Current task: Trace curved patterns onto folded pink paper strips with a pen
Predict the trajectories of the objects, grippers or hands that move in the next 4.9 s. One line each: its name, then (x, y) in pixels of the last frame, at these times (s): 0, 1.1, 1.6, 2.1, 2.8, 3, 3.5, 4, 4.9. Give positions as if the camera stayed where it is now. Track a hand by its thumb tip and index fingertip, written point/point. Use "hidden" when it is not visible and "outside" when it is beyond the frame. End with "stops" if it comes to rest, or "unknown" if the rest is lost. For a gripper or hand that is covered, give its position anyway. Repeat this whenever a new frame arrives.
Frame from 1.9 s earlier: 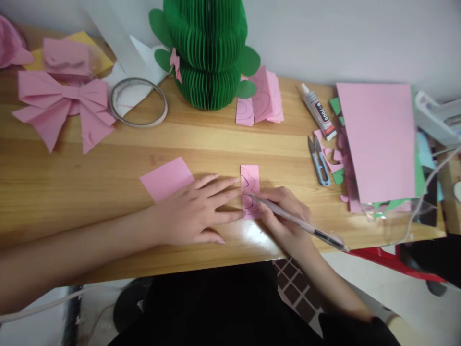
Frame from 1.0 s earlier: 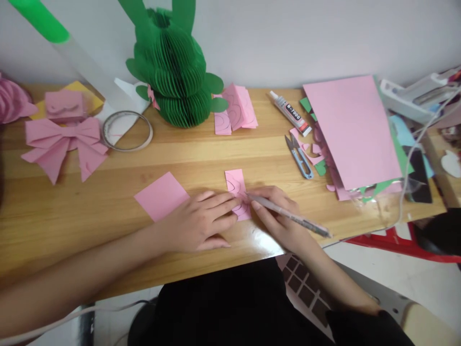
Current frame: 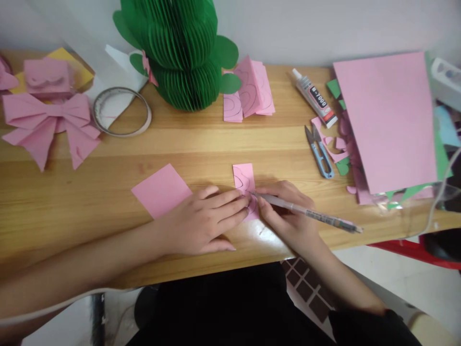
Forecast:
white pen: (304, 211) (308, 213) (310, 221) (310, 226) (309, 230) (309, 231) (311, 239) stops
right hand: (259, 198)/(253, 196) (262, 202)/(257, 199) (263, 205)/(259, 203) (263, 206)/(260, 203) (264, 210)/(261, 207) (265, 210)/(260, 206) (265, 213)/(261, 211) (265, 212)/(260, 208) (265, 214)/(261, 212)

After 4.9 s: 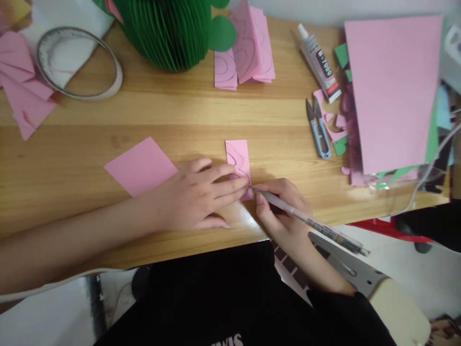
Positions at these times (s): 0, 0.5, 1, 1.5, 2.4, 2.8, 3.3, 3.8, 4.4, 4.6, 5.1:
white pen: (307, 219) (309, 220) (310, 221) (310, 223) (309, 223) (306, 222) (300, 224) (298, 225) (292, 226) (306, 227) (278, 251)
left hand: (236, 220)/(245, 193) (235, 219)/(244, 193) (234, 221)/(244, 193) (235, 222)/(243, 192) (231, 221)/(240, 192) (228, 222)/(239, 192) (229, 221)/(238, 194) (228, 220)/(238, 196) (229, 219)/(237, 195) (229, 220)/(239, 194) (218, 207)/(224, 191)
right hand: (259, 194)/(254, 192) (257, 198)/(252, 195) (257, 197)/(253, 195) (256, 198)/(252, 196) (252, 201)/(248, 199) (251, 202)/(248, 200) (247, 204)/(243, 202) (245, 205)/(240, 203) (242, 206)/(237, 204) (252, 206)/(246, 205) (251, 215)/(243, 204)

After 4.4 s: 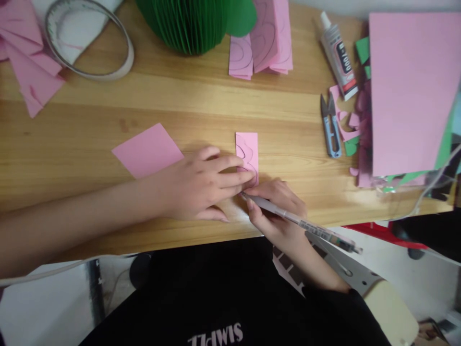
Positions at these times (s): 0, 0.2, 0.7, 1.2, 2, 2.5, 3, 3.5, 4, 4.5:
white pen: (300, 222) (314, 224) (283, 245) (280, 241) (278, 239) (276, 153) (285, 132) outside (261, 176) (235, 240)
folded pink strip with traced curves: (248, 161) (248, 161) (248, 161) (248, 161) (248, 161) (248, 161) (241, 168) (267, 45) (274, 34) (274, 34)
wavy pink paper template: (246, 161) (246, 161) (246, 161) (246, 161) (234, 153) (184, 164) stops
plain pink paper square: (148, 152) (148, 152) (148, 152) (148, 152) (148, 152) (148, 152) (148, 152) (161, 166) (160, 184) (189, 232)
left hand: (234, 212)/(243, 188) (234, 213)/(245, 188) (224, 199)/(231, 183) (216, 223)/(223, 191) (230, 215)/(221, 174) (237, 231)/(233, 197) (238, 227)/(236, 200) (177, 190)/(174, 161) (173, 238)/(161, 204) (186, 276)/(197, 265)
right hand: (249, 199)/(244, 197) (259, 200)/(254, 198) (257, 209)/(251, 197) (257, 209)/(249, 197) (256, 209)/(249, 197) (261, 143)/(255, 126) (252, 137)/(255, 114) outside (225, 137)/(228, 131) (207, 235)/(216, 215)

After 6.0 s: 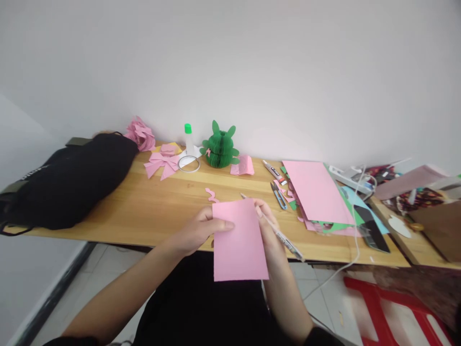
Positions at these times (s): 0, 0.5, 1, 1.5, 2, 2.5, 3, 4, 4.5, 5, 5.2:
white pen: (275, 230) (281, 242) (297, 250) (324, 270) (331, 274) (330, 274) (310, 210) (299, 135) (298, 134) (297, 138) (296, 137)
plain pink paper square: (239, 240) (242, 241) (247, 251) (244, 252) (244, 263) (245, 267) (246, 205) (241, 147) stops
left hand: (235, 226)/(233, 228) (244, 223)/(243, 242) (243, 220)/(235, 243) (248, 219)/(241, 249) (250, 225)/(241, 255) (249, 229)/(238, 261) (244, 191)/(239, 213) (238, 146)/(229, 163) (238, 147)/(231, 164) stops
right hand: (253, 205)/(246, 206) (241, 218)/(259, 205) (254, 220)/(274, 206) (260, 226)/(285, 219) (268, 228)/(291, 223) (264, 230)/(292, 226) (257, 191)/(279, 181) (253, 140)/(269, 131) stops

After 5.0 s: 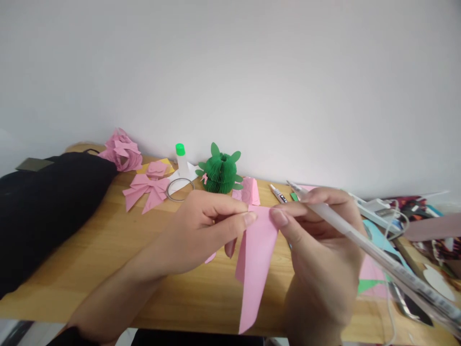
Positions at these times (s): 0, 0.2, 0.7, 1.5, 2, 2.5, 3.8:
white pen: (371, 250) (369, 248) (373, 240) (335, 245) (315, 246) (355, 243) hidden
plain pink paper square: (257, 261) (255, 260) (254, 253) (245, 251) (232, 276) (238, 198) (323, 225)
left hand: (251, 214)/(235, 253) (251, 213)/(235, 253) (248, 210)/(234, 245) (246, 212)/(228, 243) (244, 234)/(214, 240) (261, 199)/(257, 194) (299, 221)/(270, 222)
right hand: (273, 211)/(308, 203) (273, 211)/(309, 203) (277, 208)/(306, 204) (268, 212)/(296, 194) (255, 234)/(271, 214) (300, 202)/(324, 190) unknown

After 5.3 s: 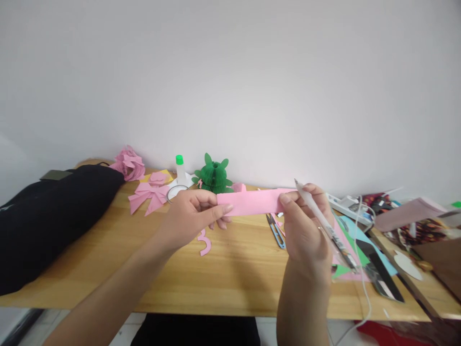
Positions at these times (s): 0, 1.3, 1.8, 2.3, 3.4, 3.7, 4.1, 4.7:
white pen: (324, 223) (275, 248) (291, 245) (303, 249) (311, 247) (319, 259) (333, 252) (331, 244)
plain pink paper square: (254, 202) (257, 201) (252, 201) (241, 204) (232, 200) (235, 197) (253, 193) (254, 194)
left hand: (236, 209)/(228, 218) (236, 207)/(231, 222) (235, 211)/(227, 223) (226, 211)/(219, 223) (260, 212)/(252, 213) (267, 210)/(259, 226) (237, 193)/(232, 207) (227, 194)/(222, 206)
right hand: (283, 196)/(304, 190) (243, 203)/(233, 210) (250, 202)/(242, 216) (267, 201)/(264, 210) (259, 203)/(256, 217) (265, 205)/(262, 216) (279, 203)/(277, 213) (279, 203)/(277, 217)

